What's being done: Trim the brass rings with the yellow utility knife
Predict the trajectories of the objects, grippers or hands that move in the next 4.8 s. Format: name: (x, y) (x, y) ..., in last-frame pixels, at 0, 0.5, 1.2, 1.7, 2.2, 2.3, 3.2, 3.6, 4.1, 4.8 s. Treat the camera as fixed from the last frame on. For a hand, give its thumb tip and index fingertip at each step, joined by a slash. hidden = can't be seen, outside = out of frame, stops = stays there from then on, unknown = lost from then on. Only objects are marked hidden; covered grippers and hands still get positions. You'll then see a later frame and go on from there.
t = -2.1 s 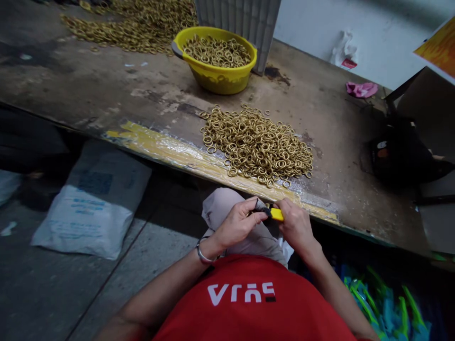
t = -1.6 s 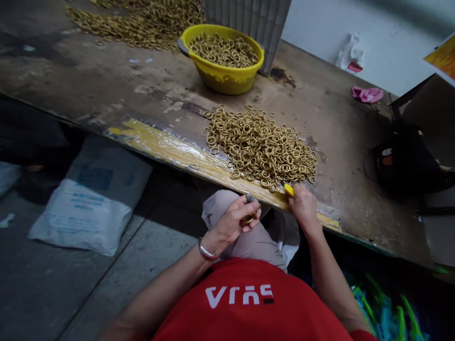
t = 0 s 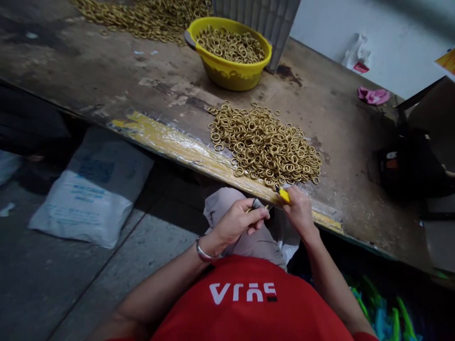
yellow utility knife: (284, 195) (289, 203) (279, 218) (265, 187) (281, 196) (283, 197) (297, 194) (298, 192) (297, 187) (300, 195)
handful of brass rings: (253, 218) (248, 218) (245, 218) (242, 219) (245, 217) (246, 218) (255, 227) hidden hidden hidden
brass ring: hidden (267, 202) (273, 210) (256, 203) hidden hidden hidden hidden hidden hidden
brass ring: hidden hidden hidden hidden (264, 200) (264, 202) (273, 228) hidden hidden hidden
left hand: (270, 211)/(267, 218) (265, 201)/(262, 204) (273, 219)/(268, 223) (257, 199)/(253, 207) (264, 199)/(262, 205) (266, 202)/(263, 208) (273, 231)/(265, 233) (286, 232)/(281, 222) (285, 237)/(284, 230) (269, 235)/(268, 232)
right hand: (288, 198)/(283, 196) (276, 201)/(275, 208) (287, 220)/(277, 214) (275, 192)/(267, 187) (268, 196)/(270, 205) (268, 197)/(270, 205) (299, 201)/(295, 200) (299, 196)/(297, 194) (298, 192)/(298, 190) (298, 197)/(293, 198)

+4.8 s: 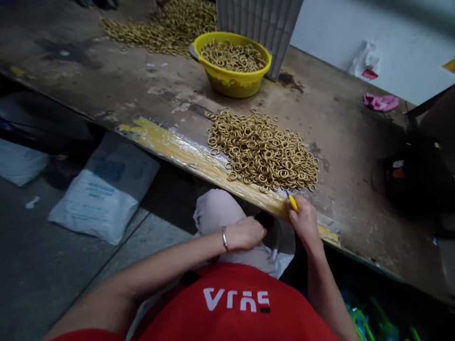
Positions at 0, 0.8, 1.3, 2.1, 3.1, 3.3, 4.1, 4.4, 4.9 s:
yellow utility knife: (293, 203) (282, 181) (274, 192) (261, 212) (272, 199) (270, 206) (270, 199) (267, 192) (265, 202)
brass ring: hidden hidden (255, 192) (253, 202) hidden hidden hidden hidden hidden
brass ring: hidden hidden hidden hidden (253, 201) (252, 207) (247, 210) hidden hidden
left hand: (260, 243)/(259, 239) (250, 195)/(251, 194) (252, 196)/(251, 200) (247, 206)/(246, 213) (247, 196)/(245, 202) (252, 208)/(251, 214) (244, 216)/(239, 223) (236, 199)/(233, 203) (244, 201)/(244, 205)
right hand: (291, 205)/(287, 205) (268, 181)/(270, 188) (259, 191)/(262, 201) (268, 216)/(260, 212) (260, 197)/(263, 207) (257, 203)/(259, 211) (279, 207)/(272, 204) (274, 196)/(266, 188) (251, 202)/(247, 204)

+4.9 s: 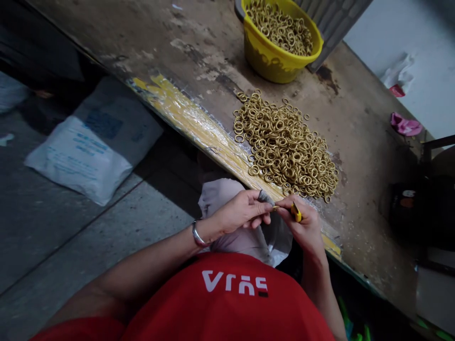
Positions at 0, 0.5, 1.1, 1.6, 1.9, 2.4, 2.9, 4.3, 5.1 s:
yellow utility knife: (296, 212) (286, 227) (291, 201) (296, 217) (299, 218) (279, 226) (288, 201) (288, 216) (286, 204)
left hand: (275, 206)/(271, 209) (277, 220)/(271, 220) (278, 218)/(268, 220) (278, 216)/(275, 216) (277, 224)/(271, 225) (277, 218)/(271, 223) (277, 222)/(268, 227) (269, 224)/(270, 225) (268, 232)/(264, 236)
right hand: (281, 209)/(275, 210) (288, 229)/(277, 215) (297, 209)/(290, 199) (283, 219)/(284, 226) (283, 217)/(280, 224) (287, 234)/(276, 224) (296, 209)/(288, 199) (277, 209)/(278, 221) (293, 214)/(288, 212)

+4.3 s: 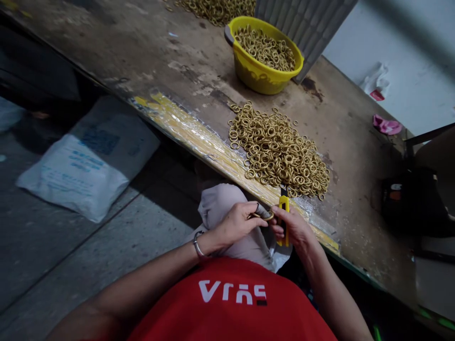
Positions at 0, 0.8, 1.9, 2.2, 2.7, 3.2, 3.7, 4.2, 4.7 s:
yellow utility knife: (284, 213) (282, 204) (275, 188) (277, 199) (266, 211) (249, 179) (261, 186) (259, 210) (260, 183)
handful of brass rings: (253, 216) (250, 220) (228, 211) (238, 219) (240, 208) (228, 208) (216, 209) (217, 218) (219, 229)
brass ring: hidden hidden (253, 189) (254, 198) (258, 203) hidden hidden hidden hidden
brass ring: hidden hidden hidden hidden hidden hidden (238, 191) (247, 200) (241, 221)
left hand: (266, 222)/(268, 223) (265, 227)/(262, 231) (246, 195)/(249, 196) (259, 204)/(259, 204) (258, 208)/(250, 216) (235, 204)/(228, 212) (229, 190)/(232, 195) (249, 207)/(247, 212) (236, 219)/(226, 228)
right hand: (273, 207)/(275, 219) (289, 213)/(284, 211) (259, 189)/(259, 193) (260, 197)/(260, 205) (271, 211)/(263, 208) (257, 182)/(255, 181) (246, 188)/(247, 195) (260, 209)/(252, 207) (266, 190)/(262, 190)

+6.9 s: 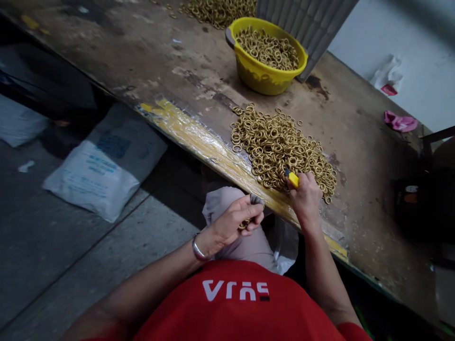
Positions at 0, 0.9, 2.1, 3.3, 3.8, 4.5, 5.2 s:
yellow utility knife: (293, 179) (291, 213) (305, 188) (278, 220) (293, 196) (293, 195) (274, 216)
brass ring: hidden hidden hidden (273, 210) (273, 229) hidden hidden
brass ring: hidden hidden hidden hidden hidden (271, 198) (269, 207)
left hand: (263, 207)/(258, 211) (272, 210)/(270, 213) (286, 258)/(285, 240) (271, 217)/(270, 219) (272, 230)/(264, 236) (269, 200)/(267, 199) (267, 211)/(265, 217)
right hand: (295, 183)/(293, 181) (275, 210)/(273, 211) (308, 193)/(304, 186) (283, 223)/(276, 218) (297, 205)/(290, 199) (275, 196)/(275, 198) (281, 220)/(271, 214)

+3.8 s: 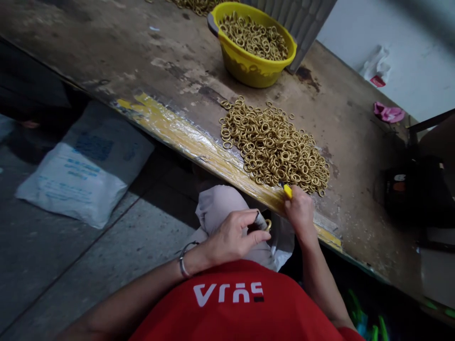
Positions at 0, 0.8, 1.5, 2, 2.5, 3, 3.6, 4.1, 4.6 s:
yellow utility knife: (287, 190) (287, 189) (269, 211) (269, 209) (274, 195) (275, 193) (280, 208) (271, 217) (294, 195)
handful of brass rings: hidden hidden hidden hidden hidden (229, 209) (245, 212) hidden hidden
brass ring: hidden (264, 193) (263, 203) (262, 201) (254, 202) hidden hidden hidden hidden
brass ring: hidden hidden hidden hidden hidden (261, 195) (262, 209) (267, 209) hidden
left hand: (267, 226)/(258, 232) (263, 196)/(261, 195) (261, 207)/(259, 213) (253, 205)/(249, 214) (249, 207)/(243, 216) (240, 197)/(242, 201) (261, 215)/(258, 216) (264, 214)/(261, 215) (264, 209)/(256, 216)
right hand: (291, 198)/(285, 193) (268, 191)/(269, 194) (276, 214)/(266, 210) (277, 214)/(267, 210) (286, 204)/(280, 200) (264, 195)/(267, 200) (267, 202)/(268, 211) (277, 220)/(271, 217) (299, 203)/(294, 195)

